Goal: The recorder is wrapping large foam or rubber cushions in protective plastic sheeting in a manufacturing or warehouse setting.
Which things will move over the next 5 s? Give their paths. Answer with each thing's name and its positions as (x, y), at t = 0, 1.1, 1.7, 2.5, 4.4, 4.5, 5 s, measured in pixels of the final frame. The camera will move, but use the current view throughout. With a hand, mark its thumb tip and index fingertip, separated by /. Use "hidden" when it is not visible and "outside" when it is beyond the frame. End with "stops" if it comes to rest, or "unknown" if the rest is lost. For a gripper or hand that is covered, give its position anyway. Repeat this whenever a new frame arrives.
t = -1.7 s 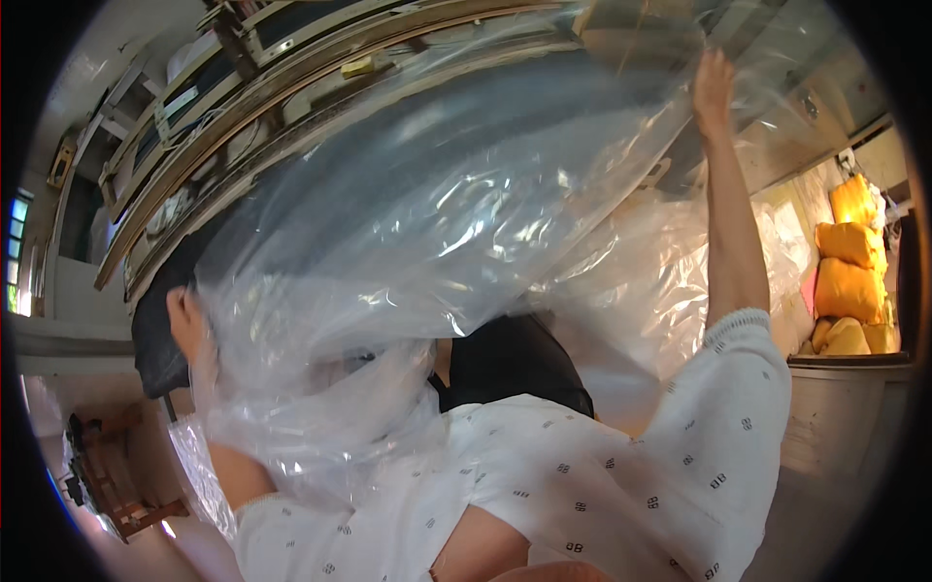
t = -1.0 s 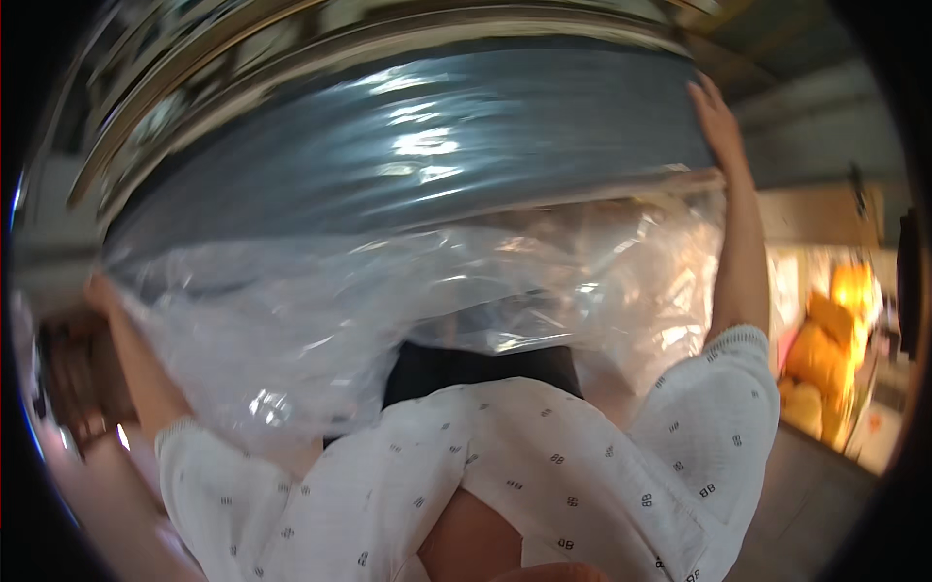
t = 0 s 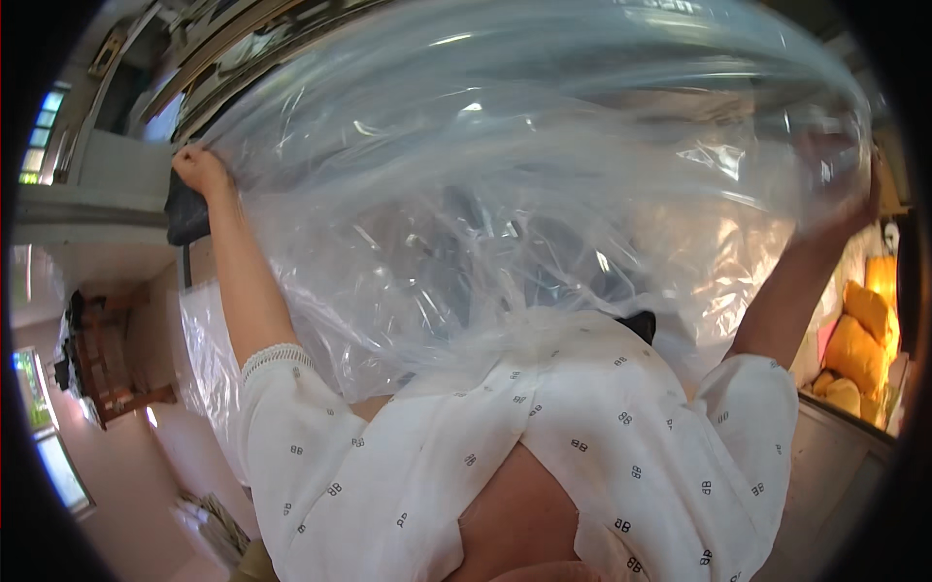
large clear plastic sheet: (495, 204) (596, 143) (532, 151) (492, 188) (429, 150) (430, 150) (421, 145)
left hand: (183, 157)/(184, 157) (174, 174)/(174, 175) (152, 241)/(147, 245) (112, 274)/(113, 276) (188, 118)/(189, 120) (188, 116)/(189, 119) (169, 155)/(171, 151)

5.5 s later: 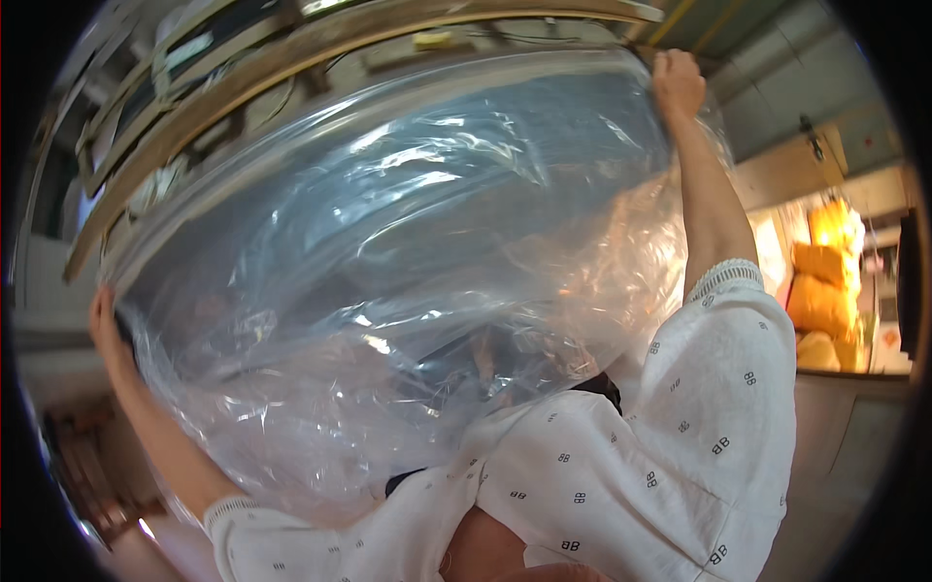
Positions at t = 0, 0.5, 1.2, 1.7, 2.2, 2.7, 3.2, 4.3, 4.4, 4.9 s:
large clear plastic sheet: (415, 269) (474, 266) (470, 290) (473, 295) (410, 278) (421, 270) (418, 265) (451, 277) (457, 258) (454, 262)
left hand: (102, 291)/(104, 286) (152, 238)/(158, 231) (192, 420)/(176, 429) (228, 450)/(227, 444) (145, 237)/(145, 235) (154, 212)/(149, 236) (145, 231)/(146, 238) (281, 366)/(282, 359) (296, 361)/(296, 358) (208, 465)/(211, 462)
right hand: (663, 55)/(669, 63) (650, 154)/(659, 126) (616, 132)/(611, 116) (612, 65)/(608, 64) (606, 56)/(608, 57) (606, 52)/(623, 54) (622, 46)/(624, 56) (602, 126)/(587, 98) (608, 124)/(594, 96) (617, 106)/(605, 84)

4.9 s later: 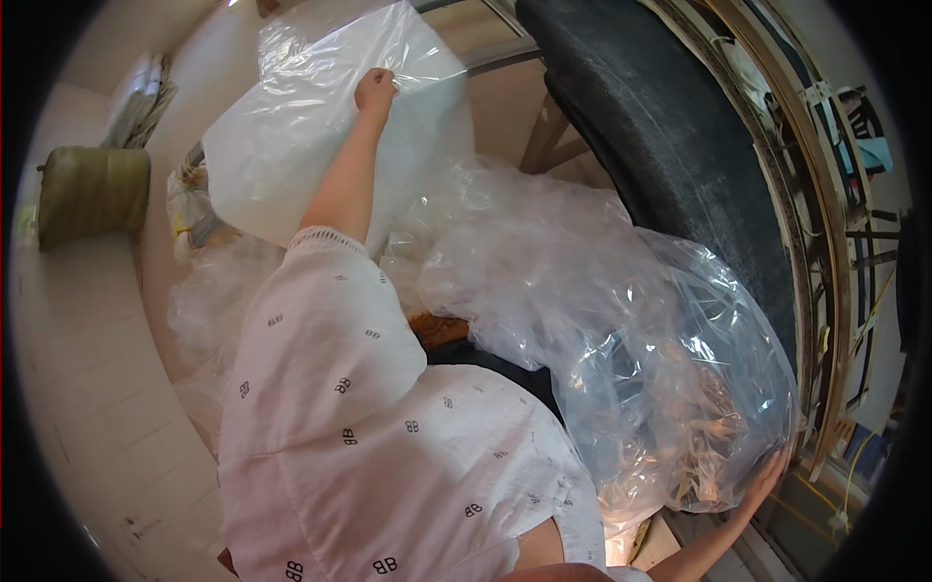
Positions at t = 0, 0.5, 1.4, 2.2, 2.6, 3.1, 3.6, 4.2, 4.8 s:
large clear plastic sheet: (633, 335) (695, 396) stops
large clear plastic sheet: (335, 131) (271, 196) (404, 400) (624, 509) (567, 569) outside (653, 528) (634, 503) (645, 580)
left hand: (391, 74)/(392, 77) (351, 129)/(356, 148) (501, 119)/(536, 95) outside outside (765, 535)/(767, 536) (847, 432)/(856, 415) (797, 507)/(796, 499) (747, 571)/(751, 567)
right hand: (774, 454)/(784, 441) (652, 192)/(619, 162) outside outside outside outside outside outside unknown

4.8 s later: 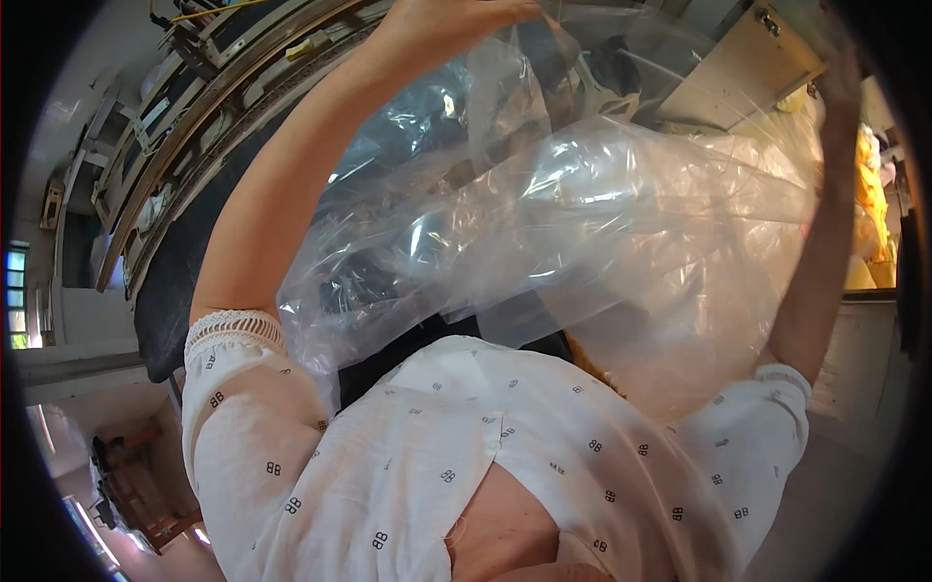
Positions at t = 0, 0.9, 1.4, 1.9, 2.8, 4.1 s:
large clear plastic sheet: (597, 218) (401, 290) (375, 266) (354, 233) (494, 175) (433, 275)
left hand: (549, 12)/(535, 9) (268, 359)/(267, 350) (320, 198)/(328, 170) (311, 86)/(317, 86) (476, 71)/(476, 49) (138, 262)/(125, 267)

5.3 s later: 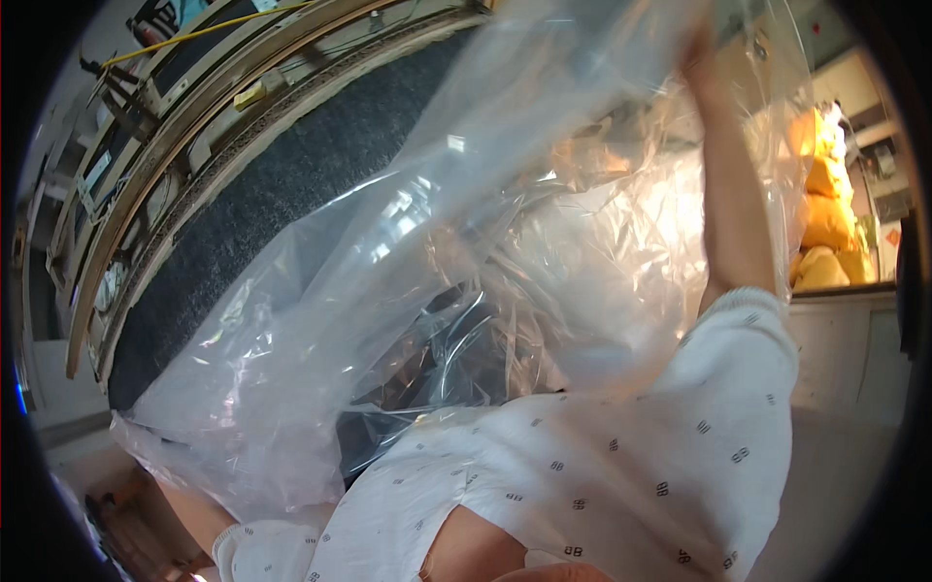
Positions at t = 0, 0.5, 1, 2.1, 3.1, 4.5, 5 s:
large clear plastic sheet: (437, 247) (365, 302) (361, 341) (307, 425) (391, 338) (341, 335) (299, 329)
left hand: (172, 110)/(166, 120) (126, 243)/(126, 253) (147, 444)/(150, 449) (104, 361)/(106, 361) (114, 362)/(111, 362) (151, 521)/(148, 512) (105, 361)/(107, 363)
right hand: (651, 1)/outside (541, 42)/(546, 31) (441, 440)/(419, 424) (785, 180)/(770, 221) unknown

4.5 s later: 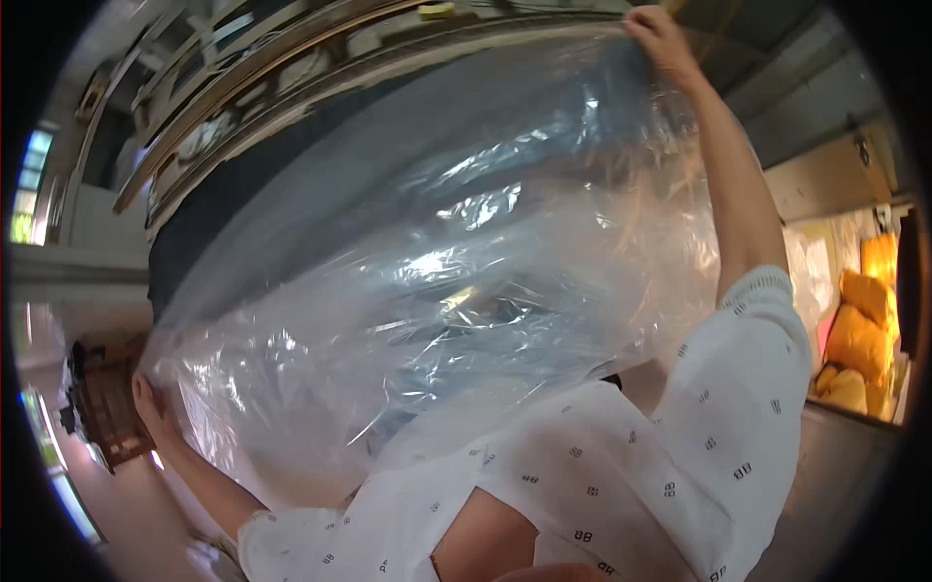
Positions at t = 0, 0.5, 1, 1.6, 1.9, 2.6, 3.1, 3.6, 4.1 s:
large clear plastic sheet: (444, 269) (383, 257) (404, 238) (412, 215) (426, 211) (481, 232) (482, 236) (459, 244) (433, 248)
left hand: (136, 416)/(136, 406) (144, 237)/(145, 241) (146, 219)/(145, 224) (125, 262)/(129, 257) (141, 237)/(146, 242) (524, 65)/(491, 38) (189, 300)/(193, 299) (123, 352)/(125, 354) (139, 294)/(146, 296)
right hand: (603, 19)/(602, 16) (656, 22)/(658, 20) (644, 16)/(654, 20) (661, 9)/(664, 20) (698, 23)/(682, 26) (690, 71)/(667, 74) (638, 86)/(650, 70) (788, 51)/(817, 54) (669, 79)/(669, 62)

